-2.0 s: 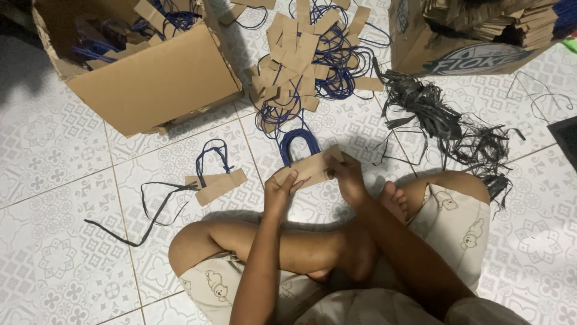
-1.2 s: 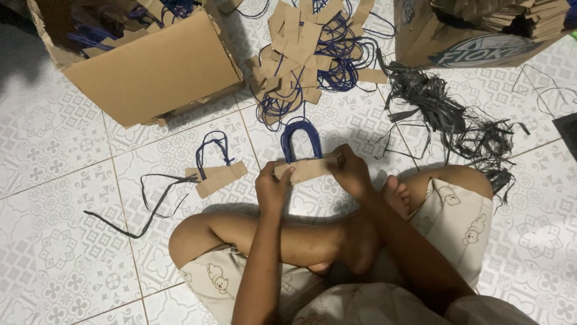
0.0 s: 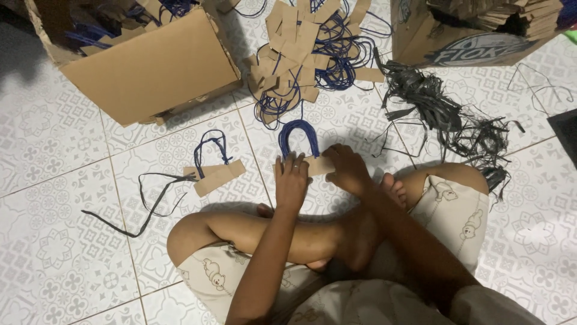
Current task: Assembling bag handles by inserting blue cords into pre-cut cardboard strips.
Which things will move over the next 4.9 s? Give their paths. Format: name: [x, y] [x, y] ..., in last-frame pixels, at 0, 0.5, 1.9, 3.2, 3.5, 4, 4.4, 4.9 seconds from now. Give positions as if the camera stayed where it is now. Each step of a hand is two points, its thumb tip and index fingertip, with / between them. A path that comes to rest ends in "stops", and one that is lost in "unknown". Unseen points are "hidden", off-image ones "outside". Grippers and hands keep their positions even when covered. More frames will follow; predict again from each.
left hand: [309, 180]/[306, 163] [313, 180]/[306, 154] [325, 172]/[308, 157] [276, 161]/[269, 167] [305, 186]/[274, 152] [285, 181]/[278, 168] [305, 174]/[277, 155] [276, 134]/[270, 127]
right hand: [330, 178]/[325, 156] [329, 176]/[325, 152] [326, 193]/[317, 157] [325, 145]/[333, 150] [319, 169]/[331, 134] [325, 178]/[323, 156] [317, 191]/[322, 142] [323, 147]/[326, 141]

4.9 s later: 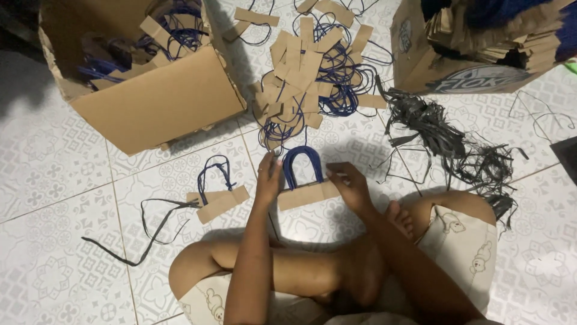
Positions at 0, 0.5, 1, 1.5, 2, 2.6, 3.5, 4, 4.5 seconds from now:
cardboard strip with blue cord loop: hidden [265, 121] [322, 131] [333, 156] [314, 184] [288, 183] [306, 195] [312, 191] [311, 189]
left hand: [279, 159]/[273, 151] [277, 161]/[275, 145] [329, 203]/[340, 196] [301, 232]/[292, 206] [314, 198]/[305, 195] [283, 180]/[277, 175] [303, 200]/[292, 194] [311, 194]/[306, 193] [303, 193]/[297, 192]
right hand: [326, 172]/[329, 166] [323, 176]/[322, 173] [349, 137]/[338, 128] [336, 164]/[332, 161] [323, 178]/[315, 176] [305, 192]/[315, 175] [332, 185]/[329, 181] [323, 186]/[328, 182] [330, 176]/[333, 177]

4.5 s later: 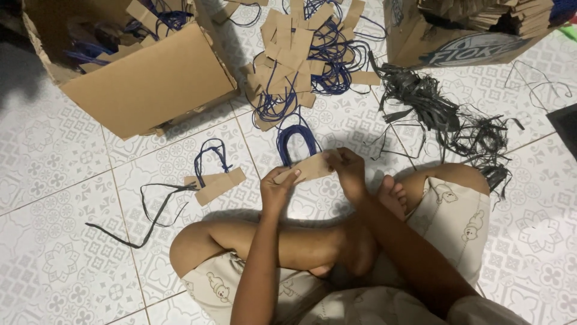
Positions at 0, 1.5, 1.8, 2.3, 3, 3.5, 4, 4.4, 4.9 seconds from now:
left hand: [298, 172]/[293, 171] [289, 168]/[286, 172] [292, 169]/[288, 172] [298, 171]/[292, 172] [288, 172]/[288, 174] [289, 176]/[278, 167] [314, 182]/[309, 159] [323, 186]/[308, 157] [316, 182]/[307, 160]
right hand: [324, 155]/[327, 155] [315, 161]/[317, 157] [315, 165]/[318, 161] [315, 169]/[318, 167] [318, 168]/[321, 163] [314, 171]/[315, 164] [322, 182]/[317, 157] [321, 182]/[318, 159] [315, 180]/[313, 170]

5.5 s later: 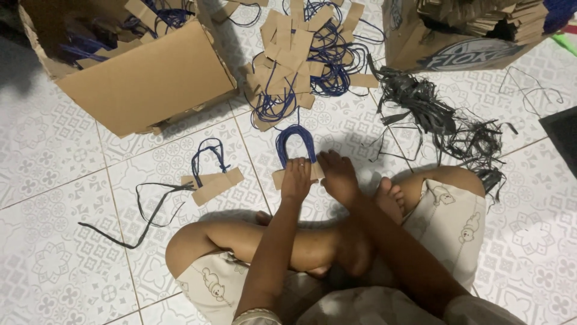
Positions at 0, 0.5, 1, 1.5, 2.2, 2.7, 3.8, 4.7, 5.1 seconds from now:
cardboard strip with blue cord loop: hidden hidden hidden hidden hidden hidden [310, 97] [294, 80] [291, 129]
left hand: [317, 181]/[304, 161] [327, 191]/[300, 147] [265, 161]/[260, 169] [299, 166]/[259, 154] [303, 173]/[272, 157] [270, 155]/[263, 163] [277, 129]/[276, 123] [271, 130]/[271, 120] [273, 144]/[275, 146]
right hand: [324, 183]/[317, 156] [315, 183]/[326, 146] [324, 140]/[332, 148] [309, 162]/[334, 138] [314, 167]/[325, 139] [321, 138]/[327, 148] [308, 86]/[313, 72] [313, 84]/[318, 87] [309, 132]/[321, 114]

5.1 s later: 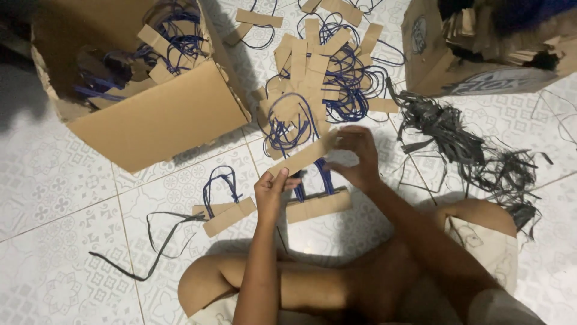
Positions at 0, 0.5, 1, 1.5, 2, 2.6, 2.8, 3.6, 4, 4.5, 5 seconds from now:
cardboard strip with blue cord loop: [302, 158] [303, 191] [304, 200] [299, 207] [308, 207] [313, 215] [319, 209] [317, 205] [317, 203] stops
left hand: [283, 172]/[285, 173] [282, 203]/[283, 202] [283, 204]/[283, 203] [286, 205]/[288, 196] [290, 213]/[290, 193] [275, 201]/[270, 181] [287, 210]/[289, 192] [299, 208]/[291, 193] [308, 221]/[300, 199] [315, 218]/[304, 190] [316, 213]/[303, 194]
right hand: [321, 164]/[335, 146] [336, 181]/[332, 175] [335, 195]/[335, 194] [330, 193]/[333, 196] [338, 182]/[337, 193] [339, 195]/[338, 191] [345, 190]/[345, 188] [341, 197]/[342, 193] [341, 197]/[341, 190] [330, 213]/[332, 184] [327, 217]/[326, 187]

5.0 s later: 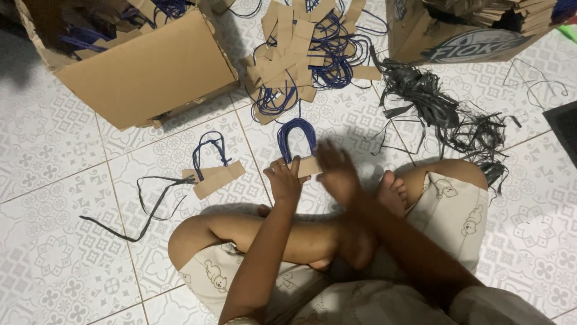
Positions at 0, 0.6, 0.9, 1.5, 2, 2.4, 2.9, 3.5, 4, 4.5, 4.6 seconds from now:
left hand: [308, 178]/[295, 160] [311, 177]/[295, 155] [301, 190]/[279, 145] [282, 176]/[290, 143] [285, 177]/[293, 143] [263, 153]/[252, 162] [286, 159]/[264, 157] [289, 183]/[280, 161] [293, 187]/[280, 160] [275, 129]/[269, 123] [275, 124]/[272, 119]
right hand: [318, 178]/[318, 148] [317, 163]/[325, 144] [318, 154]/[335, 144] [327, 177]/[319, 147] [327, 170]/[319, 146] [329, 146]/[338, 144] [323, 147]/[333, 144] [328, 173]/[322, 151] [316, 162]/[331, 144] [312, 109]/[312, 103] [306, 100]/[308, 90]

